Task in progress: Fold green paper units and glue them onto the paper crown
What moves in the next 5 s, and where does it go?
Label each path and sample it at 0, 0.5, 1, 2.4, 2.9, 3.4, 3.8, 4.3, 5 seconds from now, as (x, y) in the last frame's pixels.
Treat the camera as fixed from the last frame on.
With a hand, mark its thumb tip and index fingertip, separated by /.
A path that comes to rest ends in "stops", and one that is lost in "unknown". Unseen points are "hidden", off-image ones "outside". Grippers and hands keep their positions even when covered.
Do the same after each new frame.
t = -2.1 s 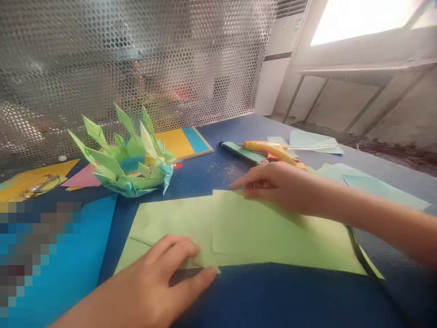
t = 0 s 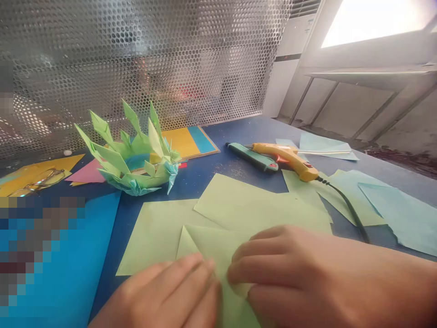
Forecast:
small green origami paper: (222, 269) (224, 270) (226, 256) (220, 249) (219, 251) (223, 249) (207, 225) (207, 223) (205, 260)
right hand: (249, 307)/outside (255, 288)/(282, 321) (247, 280)/(266, 297) (284, 256)/(304, 302) (237, 293)/(203, 227) (231, 239)/(218, 232) (231, 216)/(225, 214) (224, 220)/(224, 207) (207, 261)/(197, 240)

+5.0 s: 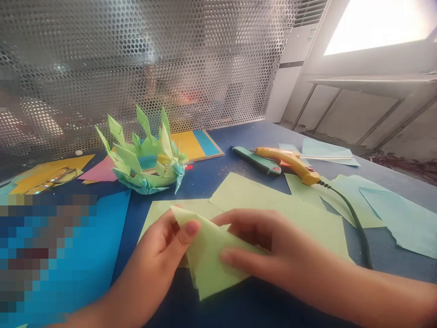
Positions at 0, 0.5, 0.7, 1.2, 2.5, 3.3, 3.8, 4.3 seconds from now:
small green origami paper: (213, 253) (219, 262) (226, 268) (234, 275) (240, 280) (238, 270) (231, 256) (222, 251)
left hand: (205, 213)/(201, 225) (223, 281)/(212, 210) (231, 276)/(228, 221) (226, 269)/(247, 246) (237, 287)/(246, 296) (233, 257)/(243, 251) (230, 245)/(230, 241) (219, 238)/(209, 280)
right hand: (216, 254)/(205, 236) (211, 256)/(216, 254) (209, 256)/(233, 258) (215, 234)/(241, 247) (230, 209)/(250, 235) (222, 223)/(248, 242) (221, 233)/(247, 250) (217, 236)/(232, 250)

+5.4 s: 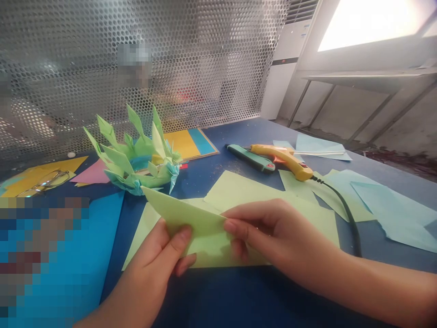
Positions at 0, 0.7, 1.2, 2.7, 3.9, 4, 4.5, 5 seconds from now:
small green origami paper: (201, 228) (195, 243) (222, 226) (216, 242) (214, 250) (214, 250) (216, 251) (214, 259)
left hand: (196, 220)/(194, 223) (174, 215)/(178, 232) (196, 232)/(187, 248) (198, 240)/(199, 241) (190, 244)/(202, 253) (195, 246)/(203, 253) (200, 245)/(210, 249) (203, 251)/(207, 264)
right hand: (219, 222)/(228, 250) (220, 226)/(219, 241) (226, 215)/(227, 205) (216, 239)/(212, 235) (212, 251)/(210, 249) (211, 247)/(209, 246) (211, 242)/(215, 244) (220, 252)/(220, 260)

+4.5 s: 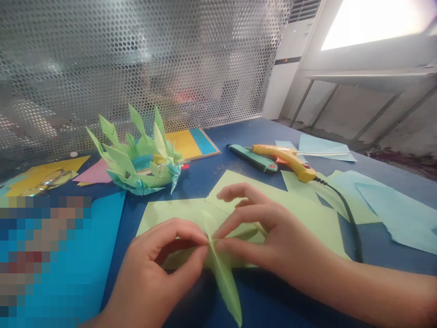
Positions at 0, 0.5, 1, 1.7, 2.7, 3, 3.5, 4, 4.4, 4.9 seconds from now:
small green origami paper: (217, 252) (215, 260) (217, 253) (218, 248) (211, 262) (215, 262) (211, 247) (209, 245) (220, 263) (229, 277)
left hand: (202, 246)/(212, 250) (205, 252)/(209, 265) (206, 251)/(207, 250) (213, 250)/(209, 262) (198, 254)/(206, 270) (220, 271)/(215, 256) (217, 247)/(211, 237) (214, 242)/(202, 255) (217, 245)/(207, 275) (224, 270)/(214, 292)
right hand: (213, 242)/(216, 245) (221, 253)/(222, 261) (230, 250)/(227, 244) (223, 249)/(218, 252) (217, 258)/(219, 266) (216, 243)/(224, 253) (214, 235)/(217, 250) (214, 238)/(219, 249) (212, 239)/(215, 247) (217, 246)/(227, 269)

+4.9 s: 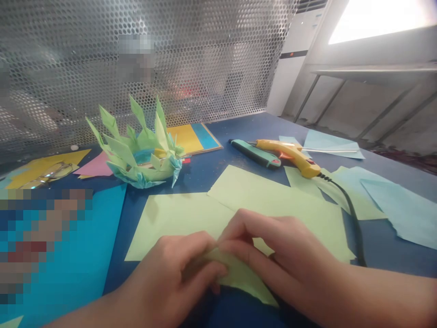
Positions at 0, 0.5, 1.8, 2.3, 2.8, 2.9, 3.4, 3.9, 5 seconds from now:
small green origami paper: (231, 269) (228, 257) (206, 228) (207, 229) (208, 238) (208, 238) (209, 242) (219, 256) (213, 227)
left hand: (226, 263)/(216, 283) (228, 262)/(208, 287) (210, 215)/(205, 243) (210, 221)/(198, 250) (229, 251)/(214, 255) (226, 244)/(215, 257) (225, 246)/(216, 263) (228, 261)/(222, 279) (218, 243)/(205, 231)
right hand: (220, 239)/(230, 261) (232, 229)/(240, 254) (226, 233)/(208, 218) (233, 234)/(215, 242) (230, 233)/(238, 243) (231, 232)/(239, 244) (222, 232)/(215, 227) (227, 232)/(235, 253) (223, 224)/(227, 231)

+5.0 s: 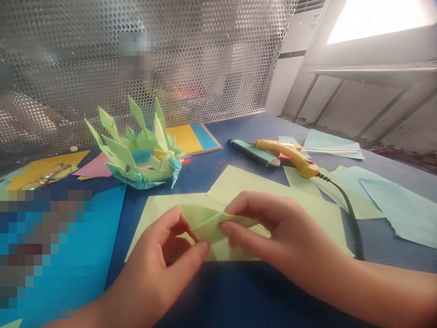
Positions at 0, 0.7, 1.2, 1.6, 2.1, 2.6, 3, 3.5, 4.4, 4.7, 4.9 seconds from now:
small green origami paper: (213, 228) (210, 237) (210, 240) (209, 240) (212, 251) (209, 256) (209, 260) (210, 252) (212, 226) (212, 229) (210, 229)
left hand: (218, 244)/(205, 231) (221, 251)/(217, 270) (226, 256)/(218, 253) (218, 253)/(219, 255) (216, 238)/(221, 254) (210, 236)/(206, 264) (210, 246)/(202, 260) (214, 239)/(210, 261) (221, 238)/(214, 225) (226, 259)/(220, 241) (225, 267)/(224, 240)
right hand: (223, 224)/(226, 231) (230, 218)/(241, 228) (237, 234)/(223, 245) (231, 235)/(213, 236) (238, 254)/(216, 257) (234, 260)/(223, 273) (225, 302)/(216, 270) (209, 259)/(202, 242) (216, 237)/(212, 213) (214, 246)/(213, 235) (210, 248)/(220, 244)

